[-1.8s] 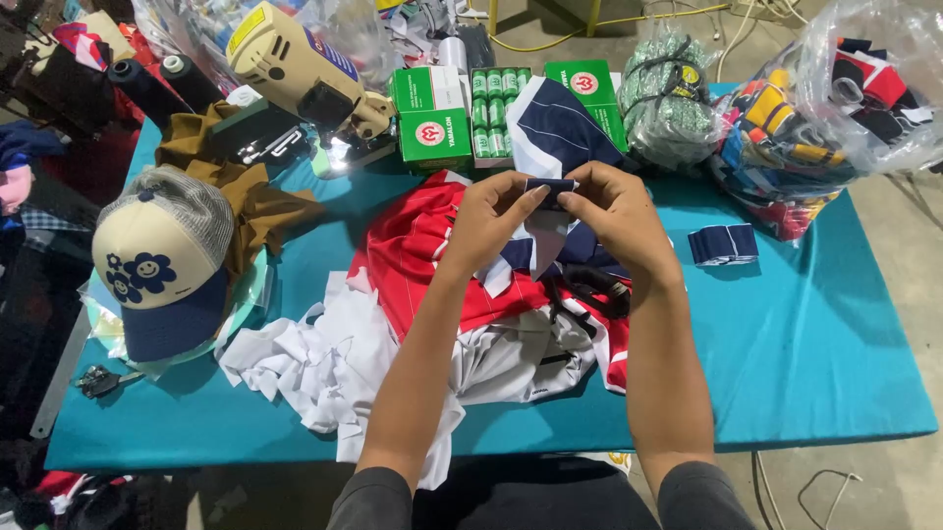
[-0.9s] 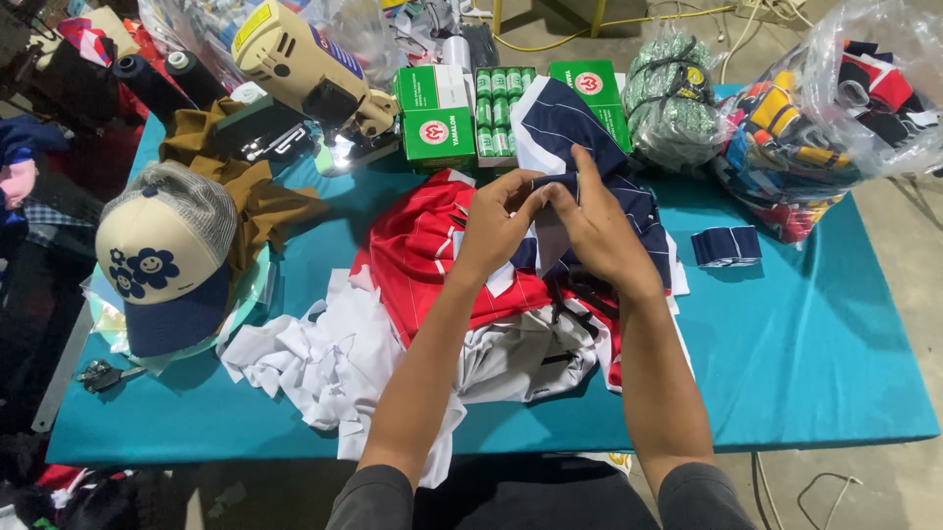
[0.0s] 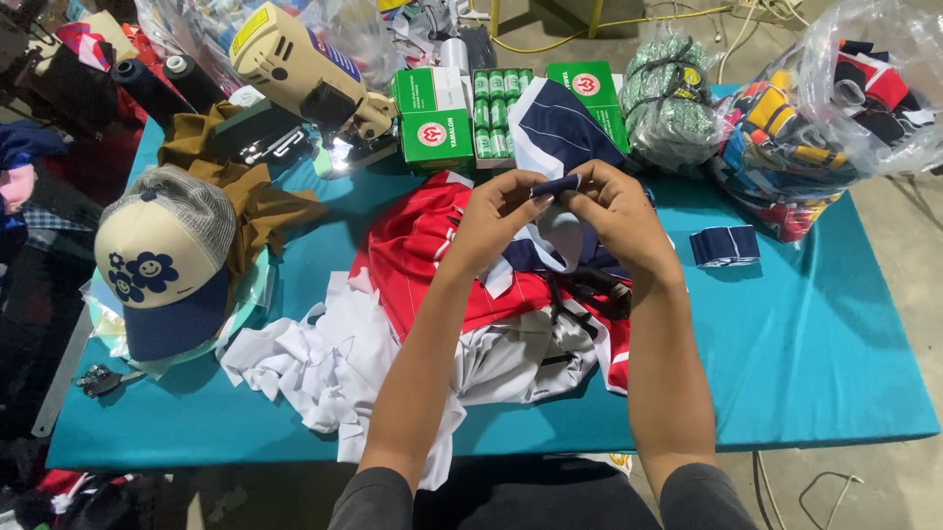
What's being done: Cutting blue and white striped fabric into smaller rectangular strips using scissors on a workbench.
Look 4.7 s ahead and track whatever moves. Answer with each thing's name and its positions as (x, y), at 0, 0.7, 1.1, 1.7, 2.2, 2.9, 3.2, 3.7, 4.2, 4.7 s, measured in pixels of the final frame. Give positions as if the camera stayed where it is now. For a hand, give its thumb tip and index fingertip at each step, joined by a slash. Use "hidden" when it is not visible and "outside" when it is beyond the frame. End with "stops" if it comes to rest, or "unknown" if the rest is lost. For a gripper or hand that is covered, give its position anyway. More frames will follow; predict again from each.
left hand: (545, 203)/(551, 185) (551, 196)/(559, 187) (534, 184)/(550, 184) (528, 178)/(537, 177) (510, 165)/(542, 167) (542, 184)/(544, 182) (538, 179)/(539, 176) (530, 199)/(542, 183) (548, 193)/(558, 178) (539, 185)/(553, 178)
right hand: (566, 198)/(557, 188) (567, 202)/(570, 177) (560, 181)/(549, 149) (558, 191)/(552, 192) (552, 194)/(540, 193) (548, 194)/(544, 188) (551, 193)/(543, 193) (578, 201)/(559, 185) (557, 194)/(564, 174) (564, 186)/(566, 131)

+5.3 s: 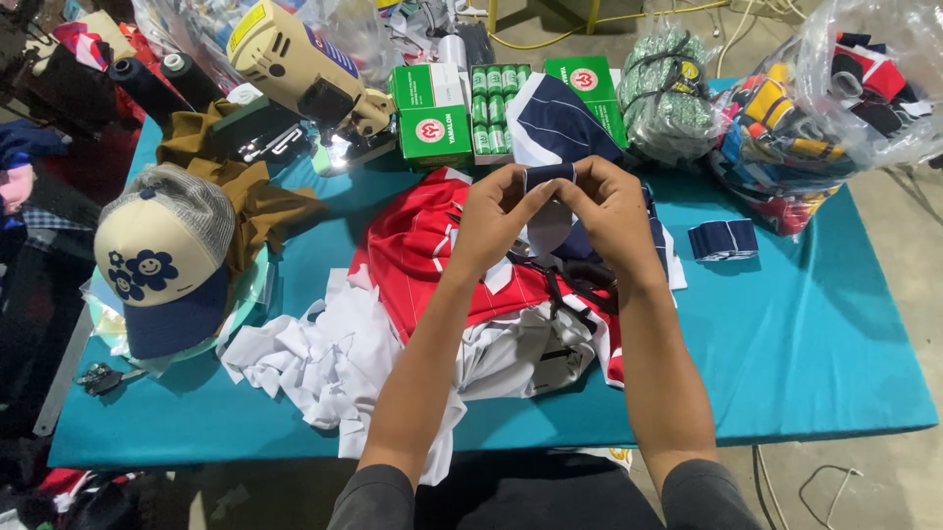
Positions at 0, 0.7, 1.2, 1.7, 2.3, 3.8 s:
left hand: (548, 185)/(552, 180) (523, 198)/(547, 178) (545, 182)/(556, 176) (533, 175)/(542, 166) (536, 190)/(543, 172) (535, 187)/(540, 162)
right hand: (555, 184)/(554, 181) (560, 185)/(561, 173) (569, 186)/(582, 118) (558, 182)/(551, 161) (564, 188)/(552, 173) (550, 192)/(551, 179)

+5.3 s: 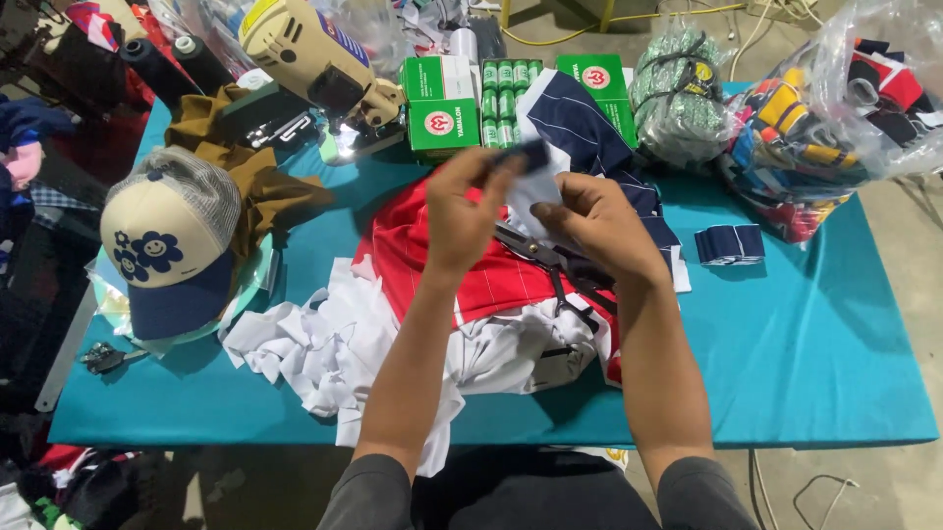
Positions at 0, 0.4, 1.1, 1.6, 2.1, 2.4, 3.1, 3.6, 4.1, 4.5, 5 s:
navy and white fabric strip: (525, 165) (444, 163) (368, 119) (565, 189) (562, 182) (554, 181) (556, 195) (553, 177) (547, 178) (558, 177) (598, 162)
left hand: (519, 165)/(521, 163) (346, 130)/(370, 151) (364, 130)/(368, 128) (559, 195)/(567, 196) (550, 181)/(565, 180) (547, 176)/(559, 171) (528, 187)/(554, 173) (543, 172)/(549, 164) (540, 170)/(547, 168) (553, 179)/(555, 165) (565, 217)/(565, 190)
right hand: (532, 215)/(527, 209) (586, 220)/(577, 216) (764, 132)/(780, 139) (574, 197)/(569, 188) (564, 199)/(585, 116) (581, 188)/(571, 138) (585, 178)/(573, 169) (567, 181)/(581, 127) (559, 184)/(545, 174) (564, 184)/(563, 169) (619, 166)/(622, 148)

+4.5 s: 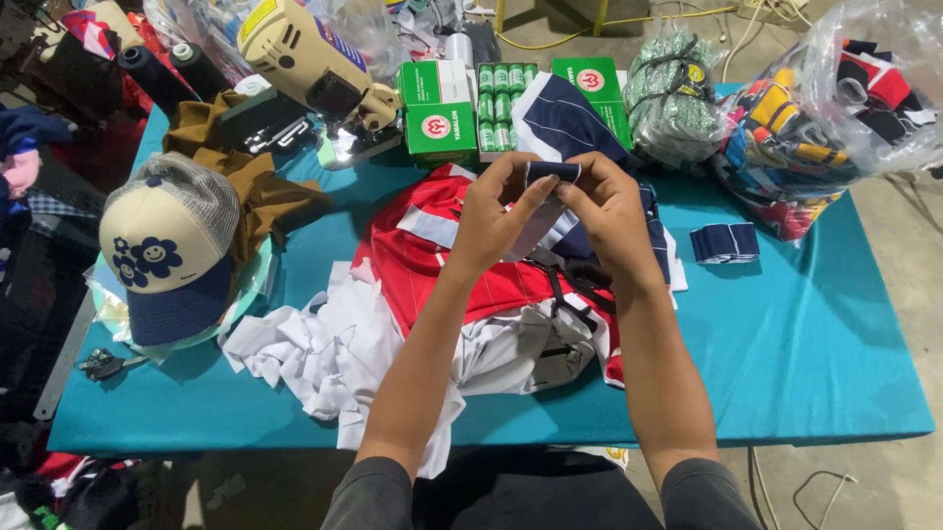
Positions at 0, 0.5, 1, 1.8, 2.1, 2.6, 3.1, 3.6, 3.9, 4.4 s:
navy and white fabric strip: (553, 178) (591, 163) (711, 159) (565, 206) (552, 217) (562, 210) (555, 195) (565, 178) (562, 183) (549, 186)
left hand: (548, 179)/(549, 166) (560, 217)/(560, 190) (508, 208)/(502, 198) (553, 214)/(557, 190) (539, 197)/(544, 178) (552, 191)/(558, 185) (532, 179)/(546, 181) (567, 206)/(550, 128) (559, 188)/(563, 172) (536, 187)/(537, 165)
right hand: (558, 184)/(557, 171) (612, 167)/(615, 149) (791, 140)/(813, 128) (579, 205)/(575, 185) (586, 207)/(565, 192) (567, 196)/(566, 168) (553, 204)/(581, 123) (583, 171)/(568, 174) (579, 174)/(566, 176) (565, 189)/(560, 171)

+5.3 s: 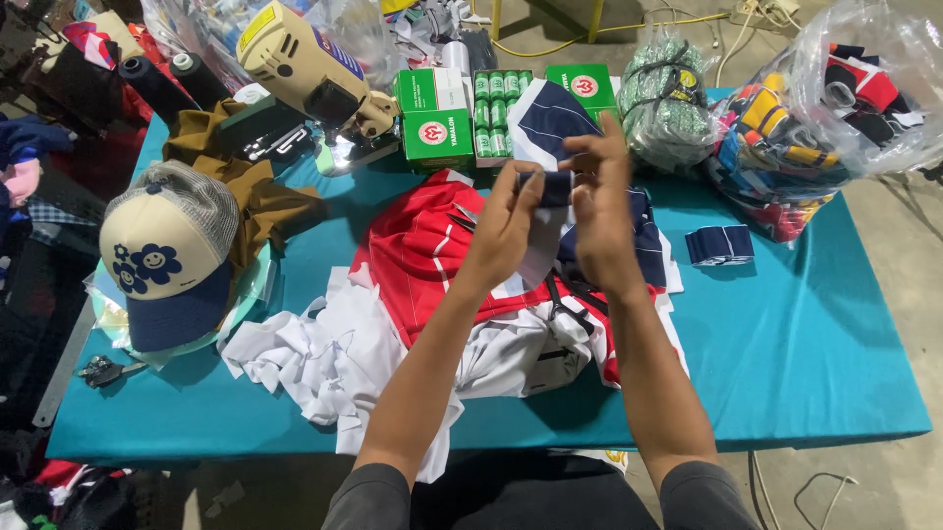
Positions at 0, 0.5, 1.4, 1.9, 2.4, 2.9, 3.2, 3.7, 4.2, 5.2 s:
left hand: (536, 186)/(553, 188) (528, 182)/(542, 185) (539, 184)/(544, 179) (545, 188)/(548, 183) (538, 181)/(539, 183) (531, 177)/(543, 180) (546, 198)/(544, 162) (547, 187)/(545, 182) (547, 187)/(544, 180) (527, 178)/(531, 173)
right hand: (579, 198)/(606, 116) (555, 194)/(549, 183) (554, 191)/(556, 168) (559, 184)/(553, 185) (551, 188)/(549, 182) (565, 200)/(554, 182) (559, 198)/(553, 166) (556, 208)/(558, 188) (559, 199)/(550, 185) (536, 207)/(537, 166)

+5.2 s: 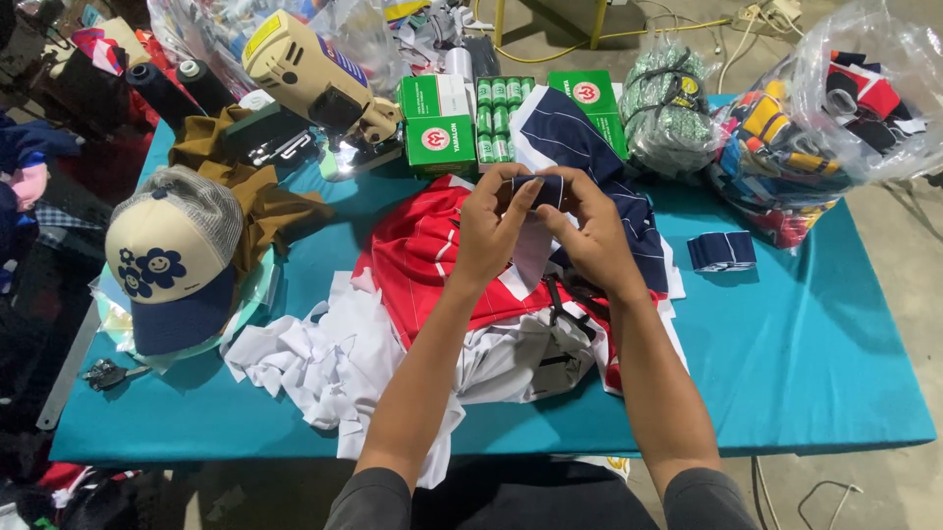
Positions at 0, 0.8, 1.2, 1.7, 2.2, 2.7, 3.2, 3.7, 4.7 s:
navy and white fabric strip: (539, 193) (549, 203) (546, 197) (543, 197) (544, 196) (674, 154) (611, 182) (552, 200) (470, 159)
left hand: (530, 184)/(533, 179) (549, 201)/(550, 179) (542, 195)/(548, 191) (541, 193)/(550, 189) (545, 194)/(548, 180) (582, 223)/(577, 229) (554, 231)/(540, 175) (552, 206)/(550, 189) (414, 152)/(415, 147)
right hand: (539, 213)/(539, 172) (569, 196)/(560, 171) (584, 178)/(578, 165) (571, 218)/(588, 131) (558, 206)/(557, 188) (710, 153)/(715, 145) (624, 184)/(629, 165) (557, 217)/(561, 179) (576, 197)/(582, 196)

